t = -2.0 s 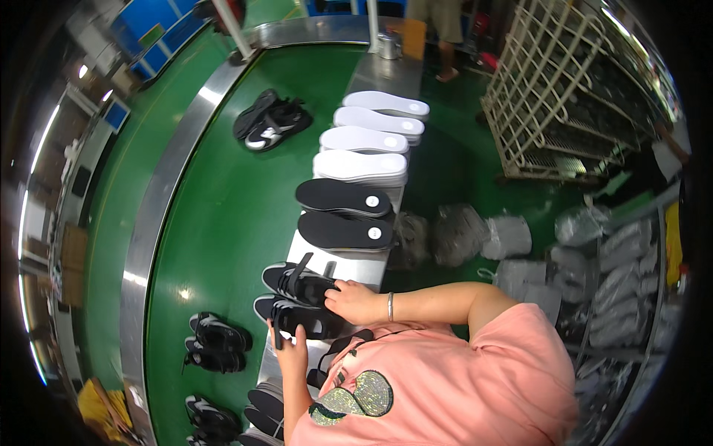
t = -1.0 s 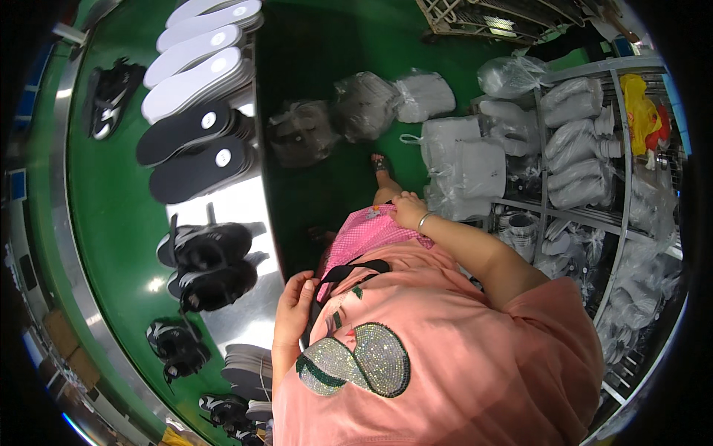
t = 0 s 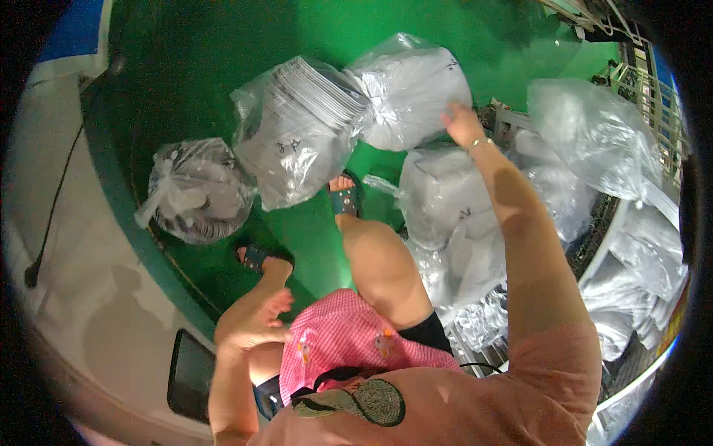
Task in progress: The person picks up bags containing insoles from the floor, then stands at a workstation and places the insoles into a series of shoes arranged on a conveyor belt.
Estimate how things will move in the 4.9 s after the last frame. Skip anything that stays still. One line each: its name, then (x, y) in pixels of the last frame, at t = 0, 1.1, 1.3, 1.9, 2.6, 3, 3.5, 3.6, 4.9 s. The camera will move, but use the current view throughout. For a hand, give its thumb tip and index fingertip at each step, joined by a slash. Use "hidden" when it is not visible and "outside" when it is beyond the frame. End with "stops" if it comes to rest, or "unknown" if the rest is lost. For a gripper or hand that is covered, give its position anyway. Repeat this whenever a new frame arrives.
clear bag of white insoles: (410, 94) (409, 109) (412, 101) stops
clear bag of gray-edged insoles: (299, 132) (296, 126) (288, 132) (283, 97) (203, 157) stops
knotted clear bag of black insoles: (198, 191) (198, 191) (198, 191) (198, 191) (199, 188) (230, 187) (213, 160) (211, 161) (227, 174)
left hand: (291, 334)/(286, 294) (267, 153)/(238, 140) (271, 163)/(245, 163) (254, 110)/(248, 102) (177, 188)/(180, 179) (190, 192)/(196, 185) (156, 200)/(180, 178) (155, 208)/(178, 183) (184, 185)/(188, 181)
right hand: (442, 115)/(448, 104) (411, 61)/(413, 53) (346, 84)/(352, 73) (361, 58)/(360, 57) (308, 82)/(307, 57) (233, 168)/(227, 156) (264, 113)/(247, 118) (261, 112)/(244, 118) (240, 145)/(220, 135)

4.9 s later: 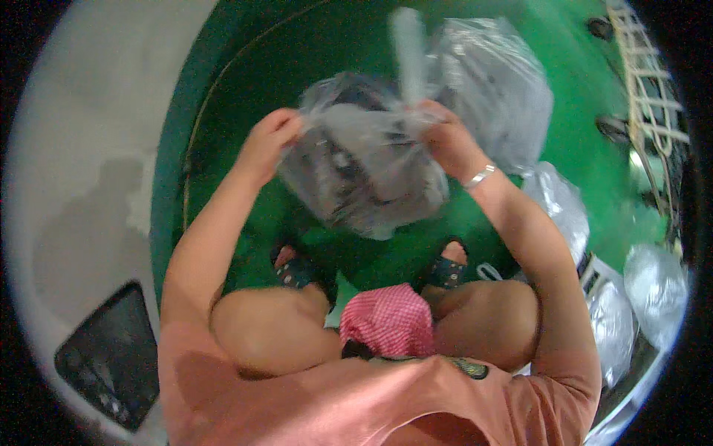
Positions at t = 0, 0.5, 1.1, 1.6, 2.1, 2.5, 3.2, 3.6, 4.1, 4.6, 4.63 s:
clear bag of gray-edged insoles: (490, 95) (490, 95) (440, 32) (419, 18) (391, 16) (391, 16) (391, 16) (391, 16) hidden hidden hidden
knotted clear bag of black insoles: (363, 156) (341, 137) (333, 143) (323, 136) (325, 144) (325, 144) (325, 144) (325, 144) (325, 144) hidden hidden
left hand: (300, 120)/(304, 122) (281, 140)/(253, 118) (287, 155)/(249, 125) (270, 135)/(241, 123) (251, 185)/(228, 162) (272, 318)/(248, 286) (336, 435)/(324, 415) unknown
right hand: (422, 137)/(405, 105) (496, 131)/(519, 95) (455, 82)/(469, 45) (443, 49)/(463, 31) (459, 128)/(460, 106) (502, 325)/(500, 307) (489, 368)/(483, 357) (552, 433)/(547, 419) unknown

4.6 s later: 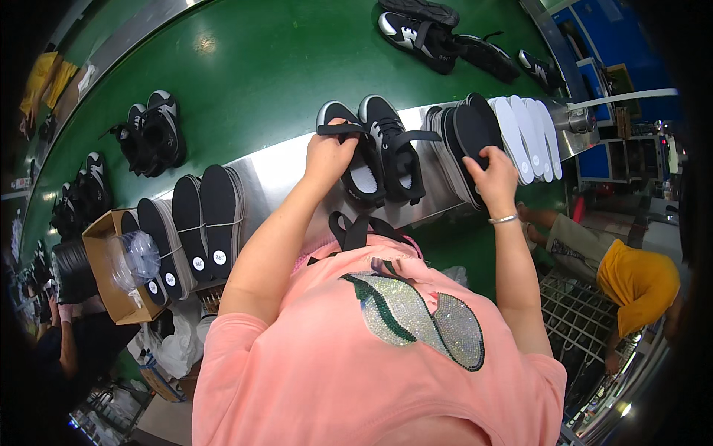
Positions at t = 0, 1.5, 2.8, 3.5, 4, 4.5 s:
black and silver strap sneaker: (351, 156) (346, 163) (345, 163) (312, 166) (309, 154) (309, 154)
black insole with size sticker: (474, 136) (368, 172) hidden (319, 179) (315, 172) (315, 172)
left hand: (354, 133)/(350, 130) (346, 133)/(336, 133) (338, 131)/(331, 132) (305, 118)/(307, 123) (186, 202)/(186, 196) (231, 162)/(210, 139)
right hand: (470, 160)/(484, 156) (392, 197)/(393, 186) (382, 196)/(375, 188) (343, 157)/(341, 165) (360, 182)/(359, 173) (410, 192)/(415, 179)

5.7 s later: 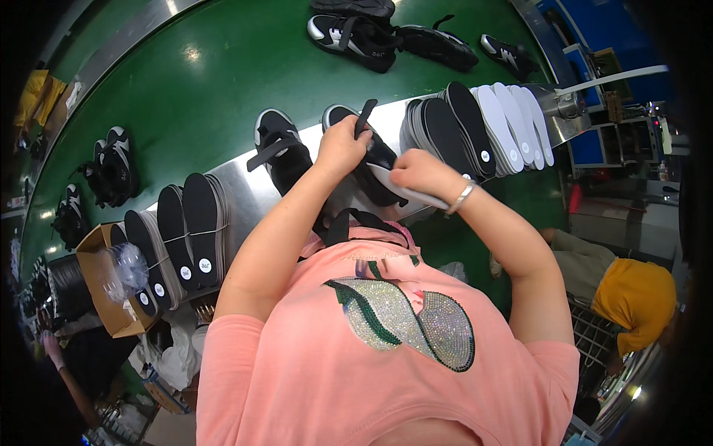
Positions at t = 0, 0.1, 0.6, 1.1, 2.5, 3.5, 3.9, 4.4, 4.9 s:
black and silver strap sneaker: (285, 154) (285, 154) (285, 154) (285, 154) (285, 154) (285, 154) (261, 155) (166, 114) (164, 133)
black and silver strap sneaker: (365, 156) (359, 152) (361, 152) (364, 153) (363, 156) (355, 151) (311, 151) (209, 94) (196, 106)
black insole with size sticker: (407, 187) (396, 201) (382, 168) hidden hidden (367, 171) (320, 178) (218, 100) (211, 103)
black and silver strap sneaker: (354, 7) (354, 7) (354, 7) (354, 7) (354, 7) (354, 7) (354, 7) (354, 7) (285, 11)
left hand: (368, 133)/(361, 129) (367, 132)/(361, 129) (365, 131)/(358, 129) (360, 130)/(356, 130) (362, 129)/(358, 130) (105, 273)/(91, 278) (309, 180)/(283, 137) (202, 109)/(185, 93) (296, 157)/(287, 144)
right hand: (395, 177)/(400, 181) (383, 179)/(389, 174) (397, 183)/(397, 181) (383, 173)/(383, 173) (374, 148)/(375, 158) (380, 177)/(381, 163) (332, 190)/(334, 174) (364, 39)/(369, 35) (332, 7)/(339, 25)

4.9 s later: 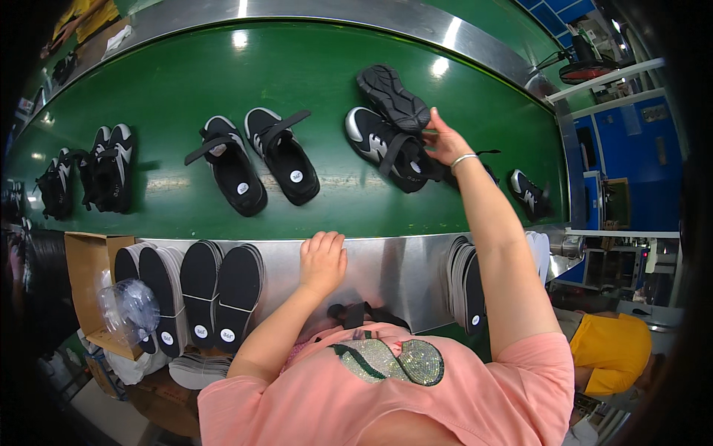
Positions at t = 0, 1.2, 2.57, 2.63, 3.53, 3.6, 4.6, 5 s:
black and silver strap sneaker: (387, 149) (374, 185) (372, 261) (371, 263) (380, 271) (381, 270) (367, 263) (367, 263)
black and silver strap sneaker: (393, 98) (411, 156) (417, 252) stops
black insole with size sticker: (477, 308) (477, 308) (430, 314) (419, 318) (483, 283) (484, 281) (481, 288) (481, 288)
black and silver strap sneaker: (483, 203) (483, 203) (483, 203) (483, 203) (483, 203) (483, 203) (480, 178) (505, 192)
left hand: (344, 252)/(341, 238) (364, 241)/(350, 222) (390, 244)/(382, 246) (390, 245)/(382, 246) (395, 257)/(387, 251) (397, 262)/(389, 254) (420, 310)/(424, 293) (417, 309)/(423, 292)
right hand: (431, 110)/(424, 125) (400, 196)/(406, 189) (441, 331)/(446, 329) (430, 332)/(434, 329) (473, 300)/(484, 295) (475, 296)/(484, 291) (480, 197)/(490, 186) (510, 200)/(506, 191)

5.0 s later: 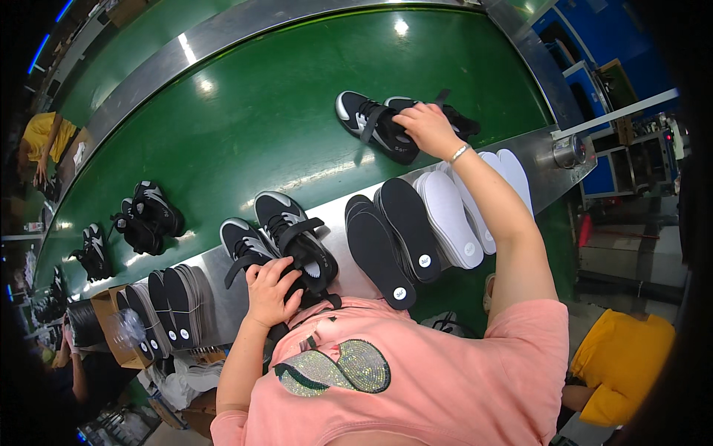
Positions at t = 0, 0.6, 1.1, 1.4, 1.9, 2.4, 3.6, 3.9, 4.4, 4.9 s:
black and silver strap sneaker: (377, 127) (371, 125) (414, 121) (416, 125) (332, 230) (207, 388) stops
banded bundle of black and gray insoles: (206, 376) (206, 376) (206, 376) (206, 376) (213, 365) (211, 403) (247, 431) (231, 423) (200, 399) (198, 393)
banded bundle of black and gray insoles: hidden hidden hidden hidden hidden (183, 423) (196, 401) (188, 407) stops
left hand: (300, 292)/(298, 274) (301, 292)/(299, 273) (291, 294)/(278, 279) (219, 356)/(214, 363) (208, 365)/(219, 361) (216, 410)/(216, 386) (257, 441)/(254, 421) (237, 430)/(232, 408) (195, 408)/(194, 391) (188, 403)/(188, 388)
right hand: (410, 130)/(398, 122) (377, 104)/(374, 104) (424, 95)/(416, 91) (426, 90)/(414, 81) (245, 288)/(231, 281) (209, 396)/(198, 372) (204, 368)/(205, 357) (210, 378)/(204, 363) (191, 400)/(187, 378) (188, 389)/(188, 375)

